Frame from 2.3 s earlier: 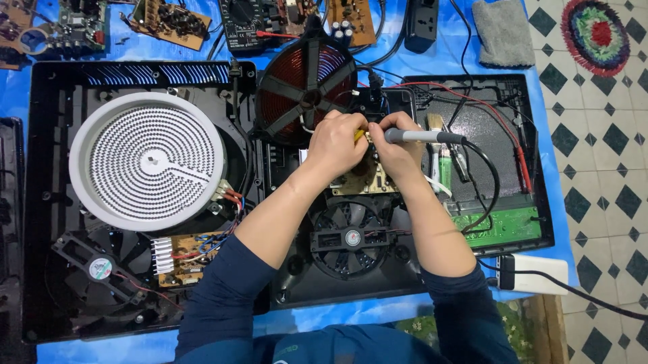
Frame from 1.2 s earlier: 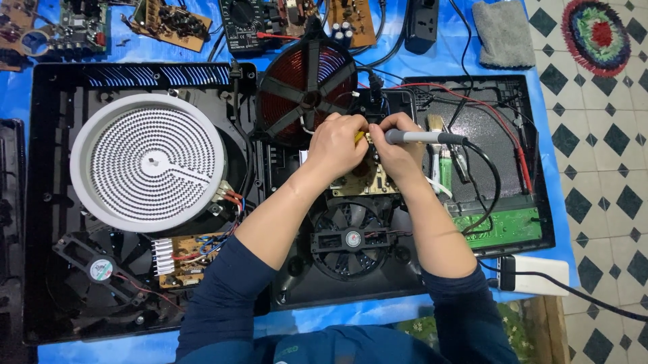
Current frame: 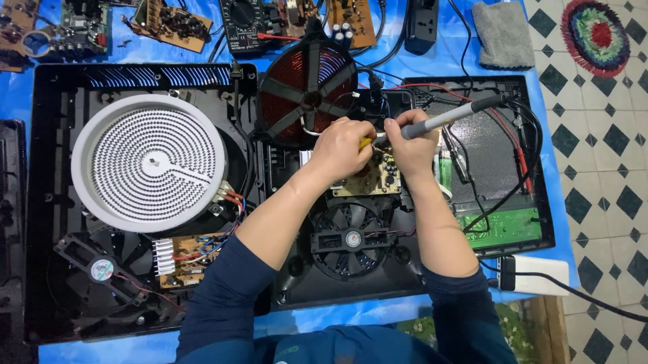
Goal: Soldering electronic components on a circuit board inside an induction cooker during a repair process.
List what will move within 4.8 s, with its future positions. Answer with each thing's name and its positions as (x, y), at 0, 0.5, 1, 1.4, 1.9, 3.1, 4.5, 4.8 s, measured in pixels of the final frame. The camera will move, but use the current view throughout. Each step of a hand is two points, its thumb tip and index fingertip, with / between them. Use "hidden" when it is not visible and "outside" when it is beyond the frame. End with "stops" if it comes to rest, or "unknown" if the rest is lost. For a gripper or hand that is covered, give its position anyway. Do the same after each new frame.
grey soldering iron: (426, 125) (419, 127) (413, 130) (412, 130) (423, 127) (418, 128) stops

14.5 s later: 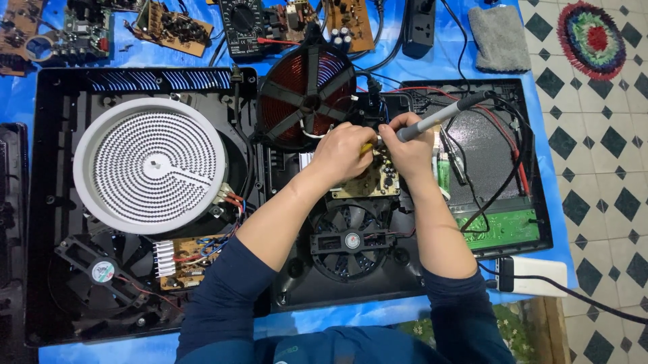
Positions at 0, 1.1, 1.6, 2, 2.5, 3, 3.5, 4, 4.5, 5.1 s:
right hand: (382, 123)/(391, 129) (384, 124)/(391, 129) (395, 119)/(400, 127) (390, 122)/(396, 127) (389, 122)/(395, 128) (397, 120)/(402, 126) stops

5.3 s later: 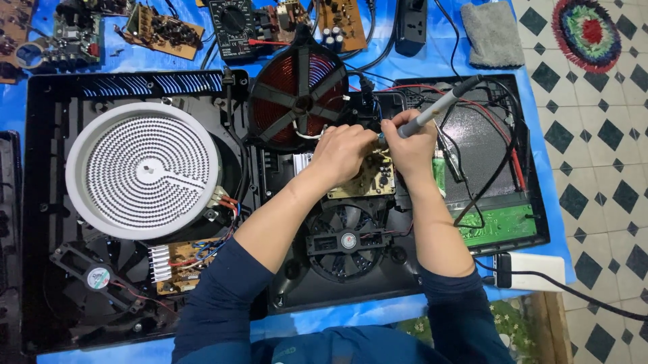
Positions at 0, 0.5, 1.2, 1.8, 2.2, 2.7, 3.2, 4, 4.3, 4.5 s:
right hand: (386, 120)/(393, 126) (385, 120)/(392, 125) (375, 126)/(382, 133) (373, 127)/(381, 131) (380, 122)/(387, 127) stops

